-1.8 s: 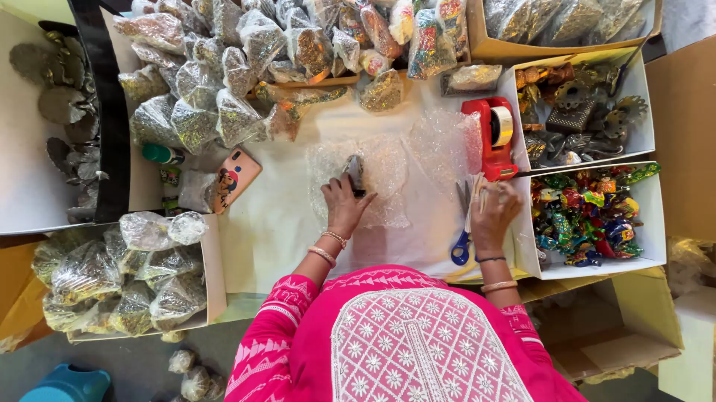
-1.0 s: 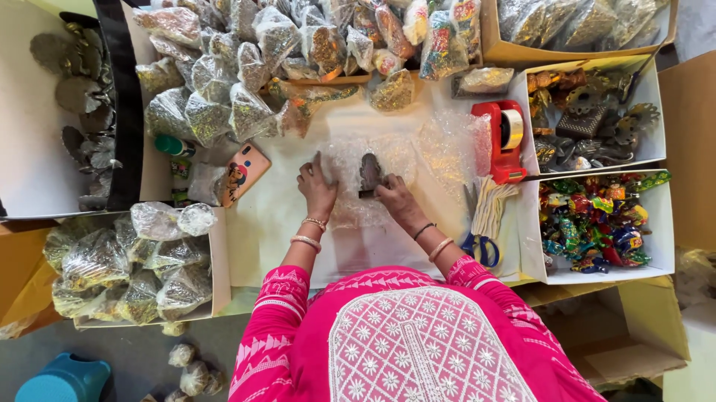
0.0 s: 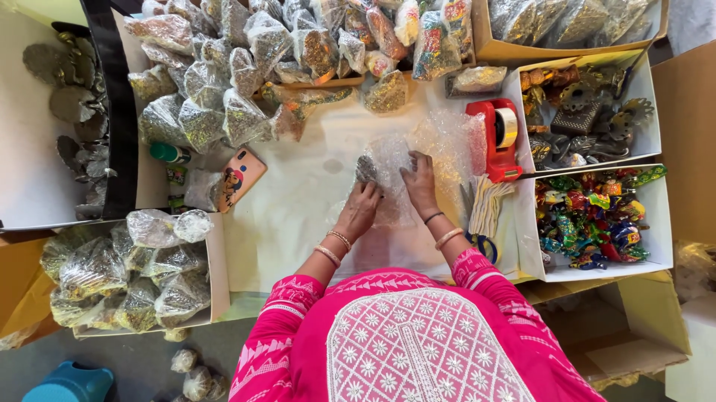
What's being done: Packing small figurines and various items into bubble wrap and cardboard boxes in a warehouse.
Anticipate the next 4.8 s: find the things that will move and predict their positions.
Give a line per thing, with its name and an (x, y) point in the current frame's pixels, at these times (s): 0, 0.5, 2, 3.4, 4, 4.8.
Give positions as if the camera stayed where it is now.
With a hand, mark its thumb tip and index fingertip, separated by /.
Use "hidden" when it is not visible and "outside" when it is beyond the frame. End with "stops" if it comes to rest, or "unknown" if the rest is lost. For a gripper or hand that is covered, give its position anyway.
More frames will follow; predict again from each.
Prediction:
clear bubble wrap sheet: (385, 179) (380, 177) (374, 178) (368, 187) (362, 186) (364, 181)
left hand: (372, 203)/(380, 194) (368, 203)/(379, 192) (374, 184)/(368, 172) (366, 186)/(363, 175) (356, 197)/(345, 176) (367, 218)/(369, 196)
right hand: (401, 169)/(410, 152) (387, 166)/(385, 165) (383, 200)/(378, 185) (363, 230)/(361, 220) (376, 193)/(360, 176) (372, 196)/(367, 176)

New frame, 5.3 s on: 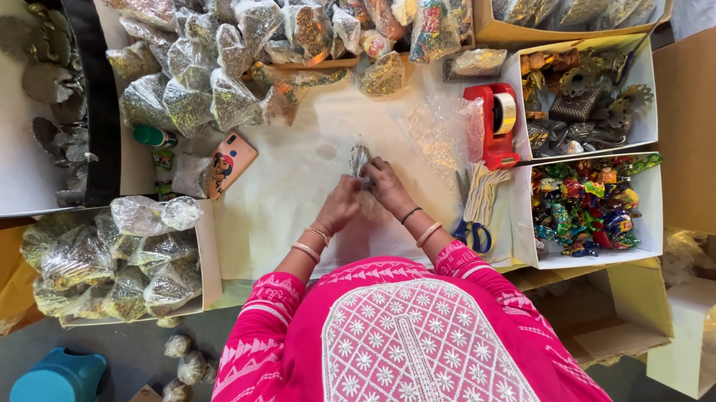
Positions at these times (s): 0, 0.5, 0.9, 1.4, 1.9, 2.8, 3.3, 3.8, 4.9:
small dark figurine: (359, 165) (359, 170) (361, 169) (363, 177) (360, 176) (366, 173) (373, 168) (373, 178) (365, 171)
clear bubble wrap sheet: (360, 174) (362, 180) (364, 180) (364, 183) (361, 180) (369, 175) (375, 170) (379, 187) (368, 187)
left hand: (356, 198)/(360, 183) (354, 171)/(356, 166) (350, 165)/(355, 158) (354, 176)/(353, 178) (354, 175)/(360, 169) (356, 175)/(354, 171) (362, 173)/(360, 156) (357, 178)/(363, 166) (356, 182)/(365, 157)
right hand: (367, 185)/(363, 173) (369, 185)/(362, 159) (373, 182)/(360, 168) (375, 183)/(370, 175) (359, 189)/(363, 177) (373, 189)/(369, 166) (386, 176)/(386, 164) (395, 163)/(398, 152) (380, 177)/(379, 170)

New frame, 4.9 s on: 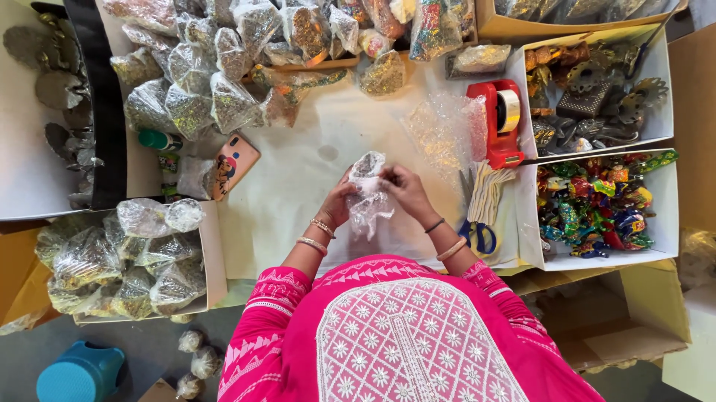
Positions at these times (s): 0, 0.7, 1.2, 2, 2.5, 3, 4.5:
small dark figurine: (366, 176) (373, 173) (381, 164) (388, 163) (408, 193) (438, 182) (441, 186)
clear bubble wrap sheet: (368, 192) (371, 182) (391, 177) (376, 179) (378, 178) (375, 170) (360, 173)
left hand: (356, 187)/(366, 162) (348, 175)/(359, 168) (372, 192)/(387, 187) (368, 195)/(358, 159) (365, 199)/(346, 156) (345, 178)/(331, 155) (321, 173)/(314, 162)
right hand: (381, 182)/(380, 175) (396, 176)/(396, 169) (400, 181)/(407, 157) (382, 187)/(384, 158) (407, 215)/(402, 193) (432, 204)/(434, 184) (357, 190)/(345, 173)

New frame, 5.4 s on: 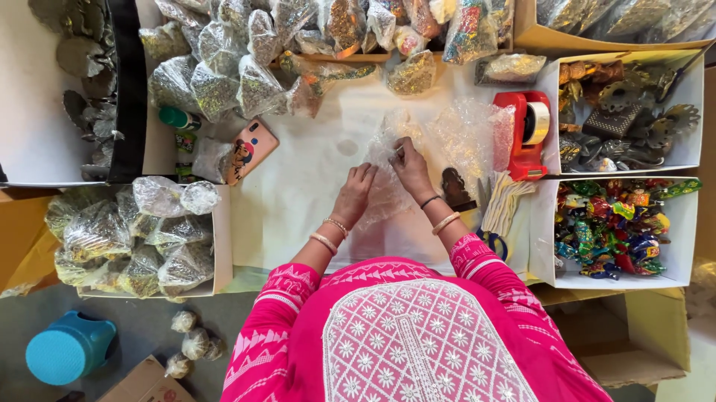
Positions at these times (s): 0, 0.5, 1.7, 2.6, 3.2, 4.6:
small dark figurine: (456, 190) (456, 190) (409, 173) (386, 166) (387, 166) (396, 164)
clear bubble wrap sheet: (386, 170) (386, 172) (392, 173) (388, 170) (392, 164) (396, 148)
left hand: (363, 187)/(375, 167) (373, 186)/(379, 138) (380, 185)/(378, 142) (375, 178)/(371, 142) (361, 194)/(368, 186) (372, 169)/(385, 150)
right hand: (390, 159)/(396, 146) (398, 156)/(388, 144) (409, 183)/(417, 161) (392, 180)/(388, 165) (392, 180)/(392, 168) (406, 155)/(414, 150)

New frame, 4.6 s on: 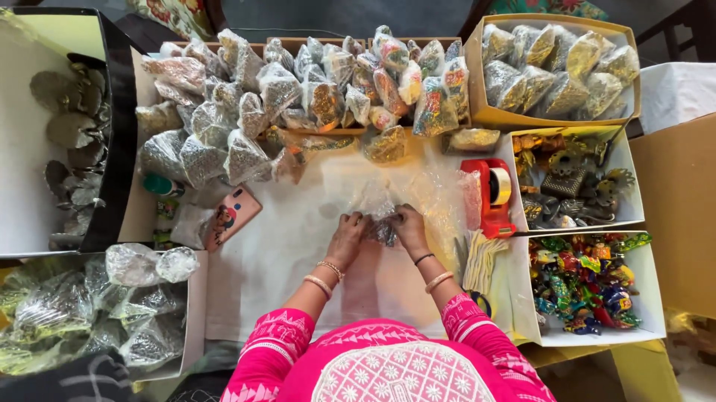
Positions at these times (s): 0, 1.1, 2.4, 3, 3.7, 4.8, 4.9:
left hand: (359, 234)/(370, 217) (359, 235)/(364, 222) (359, 236)/(367, 215) (363, 234)/(368, 223) (367, 240)/(376, 222) (379, 208)/(378, 206) (379, 214)/(379, 212)
right hand: (389, 221)/(395, 216) (391, 227)/(392, 215) (389, 237)/(379, 209) (392, 222)/(395, 214) (394, 217)/(398, 210) (383, 233)/(384, 222) (386, 233)/(384, 219)

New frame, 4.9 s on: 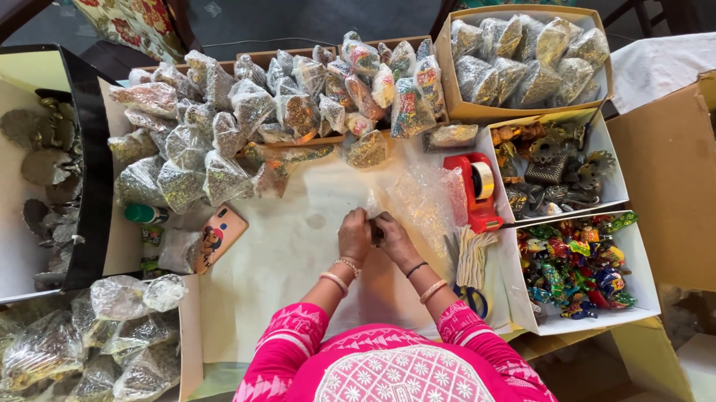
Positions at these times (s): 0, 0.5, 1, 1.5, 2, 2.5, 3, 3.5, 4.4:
small dark figurine: (375, 232) (372, 228) (376, 229) (371, 231) (373, 236) (373, 237) (372, 237) (376, 236) (359, 238)
clear bubble wrap sheet: (375, 218) (372, 222) (377, 223) (373, 224) (374, 236) (373, 236) (373, 235) (376, 235) (359, 237)
left hand: (365, 220)/(365, 217) (365, 250)/(373, 235) (355, 244)/(364, 228) (353, 237)/(356, 217) (362, 239)/(360, 226) (362, 246)/(363, 233) (356, 252)/(364, 232) (355, 254)/(369, 238) (336, 244)/(338, 229)
right hand: (374, 238)/(370, 224) (373, 227)/(386, 206) (389, 222)/(391, 218) (376, 217)/(369, 197) (386, 238)/(377, 235) (372, 249)/(375, 228) (386, 252)/(386, 248) (384, 227)/(377, 218) (379, 244)/(366, 229)

